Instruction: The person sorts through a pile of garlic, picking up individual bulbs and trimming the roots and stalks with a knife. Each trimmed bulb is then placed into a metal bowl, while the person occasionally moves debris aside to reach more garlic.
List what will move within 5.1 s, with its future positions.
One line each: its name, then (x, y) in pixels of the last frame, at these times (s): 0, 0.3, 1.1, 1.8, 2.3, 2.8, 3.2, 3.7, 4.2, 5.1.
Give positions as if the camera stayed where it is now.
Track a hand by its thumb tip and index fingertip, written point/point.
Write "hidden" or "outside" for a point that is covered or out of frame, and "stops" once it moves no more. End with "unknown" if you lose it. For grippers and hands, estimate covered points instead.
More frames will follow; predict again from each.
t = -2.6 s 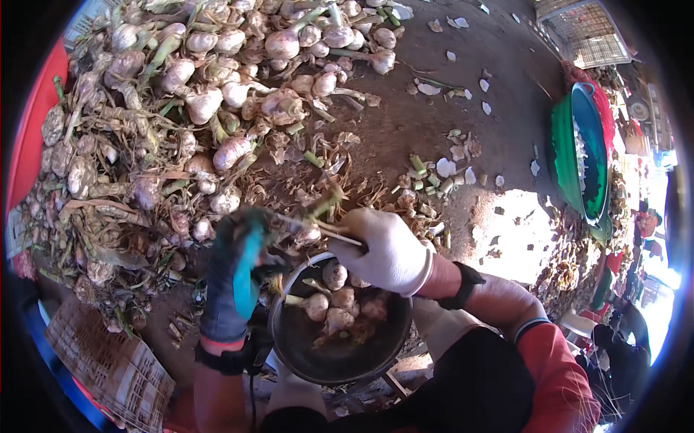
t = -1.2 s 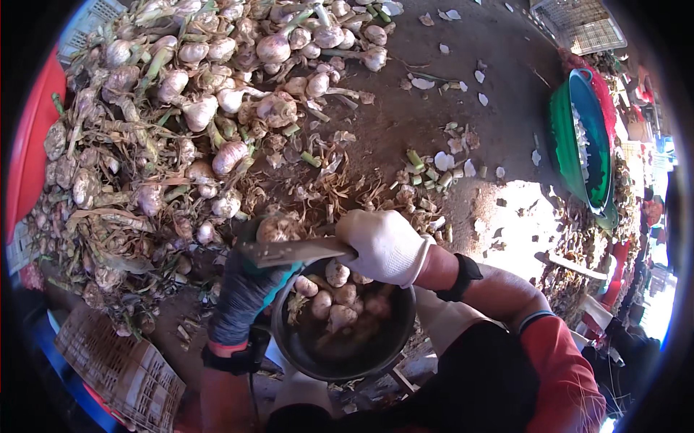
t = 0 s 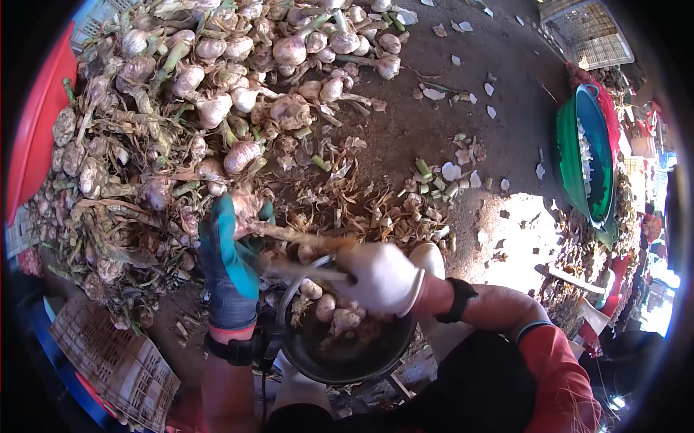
broad-bladed knife: (304, 271) (337, 212) (338, 206) (322, 239) (326, 189) (294, 271) (298, 271) (346, 170) (349, 201) (332, 212)
garlic bulb with dry stalk: (245, 208) (308, 287) hidden hidden hidden hidden hidden hidden hidden hidden
large brownish garlic bulb: hidden (275, 256) (273, 246) (272, 239) (308, 243) (285, 245) (285, 250) (363, 354) (376, 317) (376, 317)
pale garlic bulb: (236, 203) (236, 203) (236, 203) (236, 203) (236, 203) (236, 203) (236, 203) (236, 203) (252, 202) hidden
left hand: (222, 218)/(229, 201) (318, 308)/(314, 266) (273, 255)/(269, 245) (281, 239)/(276, 237) (309, 268)/(305, 231) (295, 288)/(294, 266) (296, 275)/(303, 271) (366, 367)/(370, 323) (257, 213)/(232, 189) (316, 261)/(318, 238)
right hand: (334, 277)/(341, 269) (346, 230)/(358, 225) (360, 230)/(367, 230) (345, 249)/(357, 244) (330, 232)/(334, 234) (331, 275)/(337, 260) (327, 280)/(336, 257) (366, 198)/(376, 198) (359, 225)/(369, 227) (341, 236)/(348, 228)

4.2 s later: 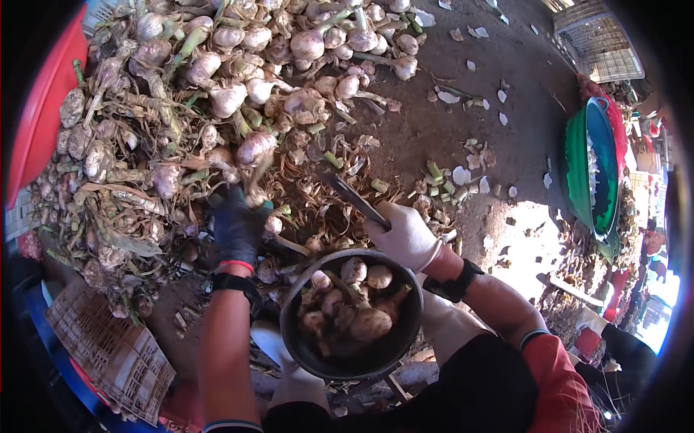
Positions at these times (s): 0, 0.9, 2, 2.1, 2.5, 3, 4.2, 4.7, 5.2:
broad-bladed knife: (355, 199) (337, 209) (231, 190) (234, 187) (234, 212) (235, 241) (331, 170) (324, 205) (271, 262)
pale garlic bulb: (254, 196) hidden hidden hidden hidden hidden (356, 360) (360, 349) (360, 349)
garlic bulb with long dry stalk: hidden hidden hidden hidden hidden hidden hidden (215, 223) (262, 245)
left hand: (258, 207)/(234, 182) (318, 259)/(321, 236) (350, 221)/(354, 199) (360, 220)/(367, 200) (390, 227)/(405, 206) (372, 195)/(383, 161) (353, 378)/(357, 325) (233, 225)/(205, 221) (282, 286)/(273, 256)
right hand: (364, 224)/(373, 226) (346, 234)/(352, 226) (248, 235)/(269, 252) (252, 239)/(269, 250) (64, 151)/(103, 131) (268, 259)/(282, 238) (347, 204)/(356, 204) (347, 230)/(350, 227) (316, 266)/(322, 254)

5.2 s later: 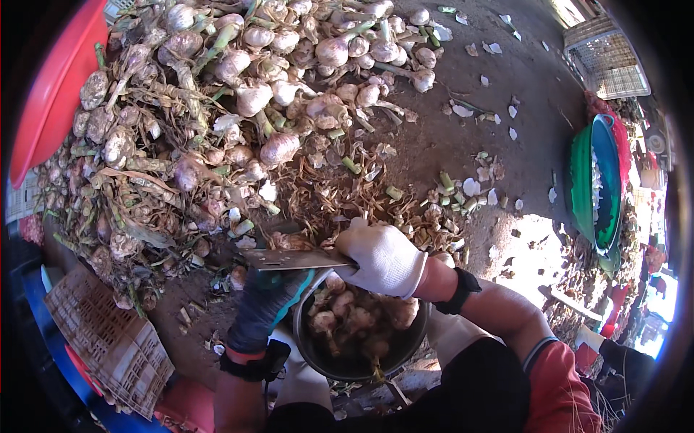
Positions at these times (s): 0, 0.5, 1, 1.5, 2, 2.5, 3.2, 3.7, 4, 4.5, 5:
broad-bladed knife: (298, 259) (312, 247) (326, 235) (323, 259) (349, 207) (308, 255) (339, 188) (301, 279) (344, 213) (336, 230) (344, 216)
garlic bulb with long dry stalk: (288, 242) (342, 314) (280, 261) (315, 298) hidden hidden hidden hidden hidden hidden hidden
small garlic bulb: (284, 247) (284, 247) (284, 247) (284, 247) (287, 258) (290, 268) (325, 259) (305, 257) (364, 347) hidden hidden
left hand: (304, 283)/(299, 253) (345, 316)/(336, 277) (264, 252)/(278, 234) (328, 307)/(323, 272) (295, 257)/(294, 239) (311, 263)/(311, 258) (335, 282)/(313, 230) (318, 289)/(303, 261) (360, 348)/(359, 315) (290, 271)/(289, 260) (303, 276)/(302, 270)
right hand: (342, 266)/(348, 254) (370, 226)/(379, 225) (345, 256)/(358, 252) (356, 264)/(361, 253) (368, 231)/(378, 233) (348, 248)/(360, 244) (338, 242)/(336, 247) (348, 281)/(350, 265) (362, 239)/(370, 235) (355, 244)/(363, 240) (356, 238)/(364, 238)

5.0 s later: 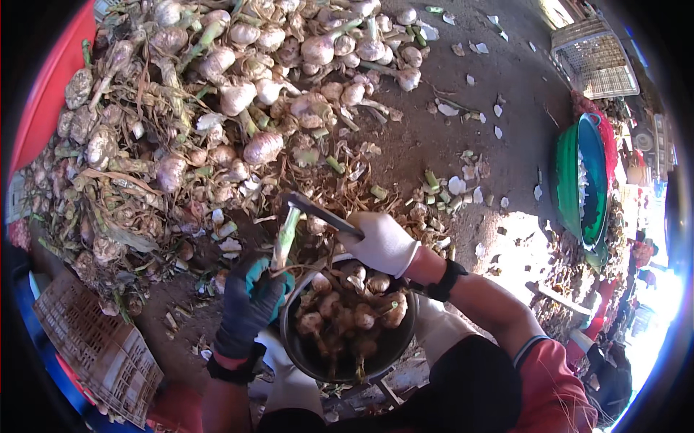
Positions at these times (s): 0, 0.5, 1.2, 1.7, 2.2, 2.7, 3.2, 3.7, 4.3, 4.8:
broad-bladed knife: (323, 215) (307, 229) (296, 211) (294, 290) (331, 190) (297, 251) (289, 248) (280, 273) (289, 293) (337, 200)
garlic bulb with green stalk: (271, 281) (288, 294) (290, 265) (280, 268) (363, 376) hidden hidden hidden hidden hidden
brownish garlic bulb: hidden hidden hidden hidden (262, 306) (234, 274) (279, 261) (283, 261) (281, 271) (320, 313)
left hand: (283, 280)/(281, 273) (268, 273)/(284, 266) (312, 287)/(286, 239) (300, 297)/(300, 286) (376, 391)/(384, 347) (235, 276)/(225, 262) (290, 270)/(267, 226) (308, 292)/(290, 256) (296, 296)/(299, 289) (272, 304)/(271, 281)
right hand: (336, 238)/(345, 238) (322, 256)/(332, 246) (313, 261)/(319, 263) (328, 279)/(328, 257) (342, 217)/(350, 217) (320, 264)/(334, 259) (314, 261)/(324, 257) (326, 278)/(328, 266) (328, 271)/(331, 262) (353, 223)/(364, 225)

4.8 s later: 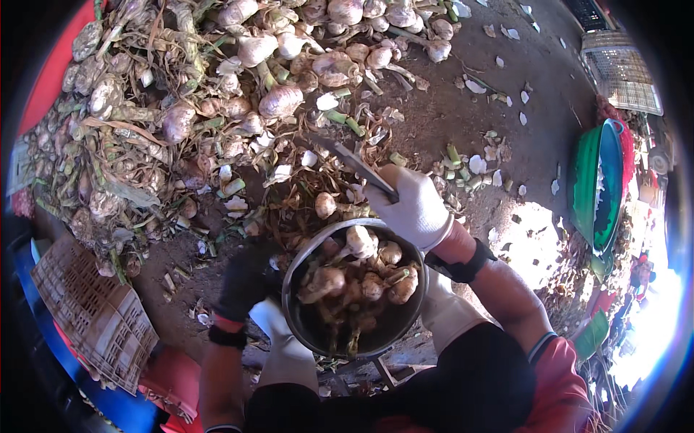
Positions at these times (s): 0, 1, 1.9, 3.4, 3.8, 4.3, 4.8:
broad-bladed knife: (352, 163) (326, 181) (294, 217) (328, 195) (296, 191) (291, 214) (295, 237)
garlic bulb with green stalk: (254, 225) (277, 242) (291, 218) hidden hidden hidden hidden
small garlic bulb: (325, 204) (325, 204) (325, 204) (302, 212) (299, 213) (296, 215) (292, 217)
left hand: (273, 270)/(274, 246) (293, 241)/(284, 230) (303, 243)/(287, 198) (309, 213)/(306, 207) (298, 236)/(288, 186) (320, 264)/(328, 229) (299, 248)/(297, 233)
right hand: (367, 189)/(378, 192) (350, 200)/(363, 202) (323, 242)/(330, 238) (356, 210)/(369, 209) (303, 217)/(319, 208) (317, 231)/(327, 217) (337, 240)/(344, 225)

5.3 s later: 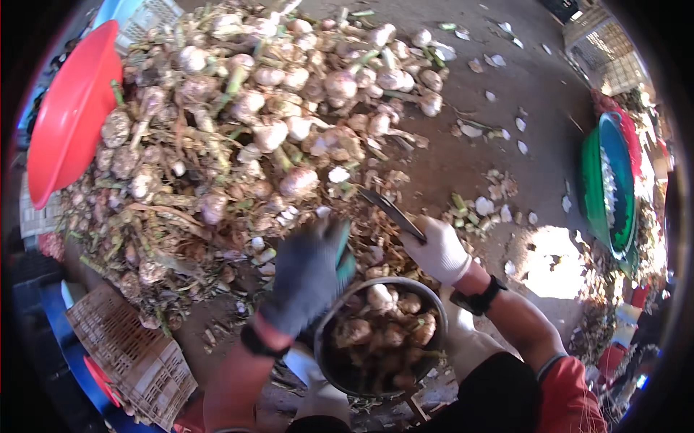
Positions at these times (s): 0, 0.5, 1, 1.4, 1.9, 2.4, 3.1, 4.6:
broad-bladed knife: (393, 214) (386, 217) (318, 315) (323, 309) (361, 225) (339, 282) (370, 224) (388, 226)
large pinkish garlic bulb: (298, 183) (333, 233) (312, 287) (315, 292) (313, 316) (286, 278) (382, 371) hidden
left hand: (350, 261)/(342, 223) (338, 257)/(327, 199) (321, 330)/(315, 311) (329, 314)/(323, 309) (334, 346)/(322, 292) (255, 274)/(270, 253) (308, 280)/(300, 256) outside
right hand: (406, 236)/(408, 231) (394, 245)/(398, 244) (364, 311)/(370, 297) (363, 308)/(363, 294) (381, 250)/(391, 250) (359, 290)/(371, 287) (386, 250)/(393, 252) (398, 254)/(402, 250)

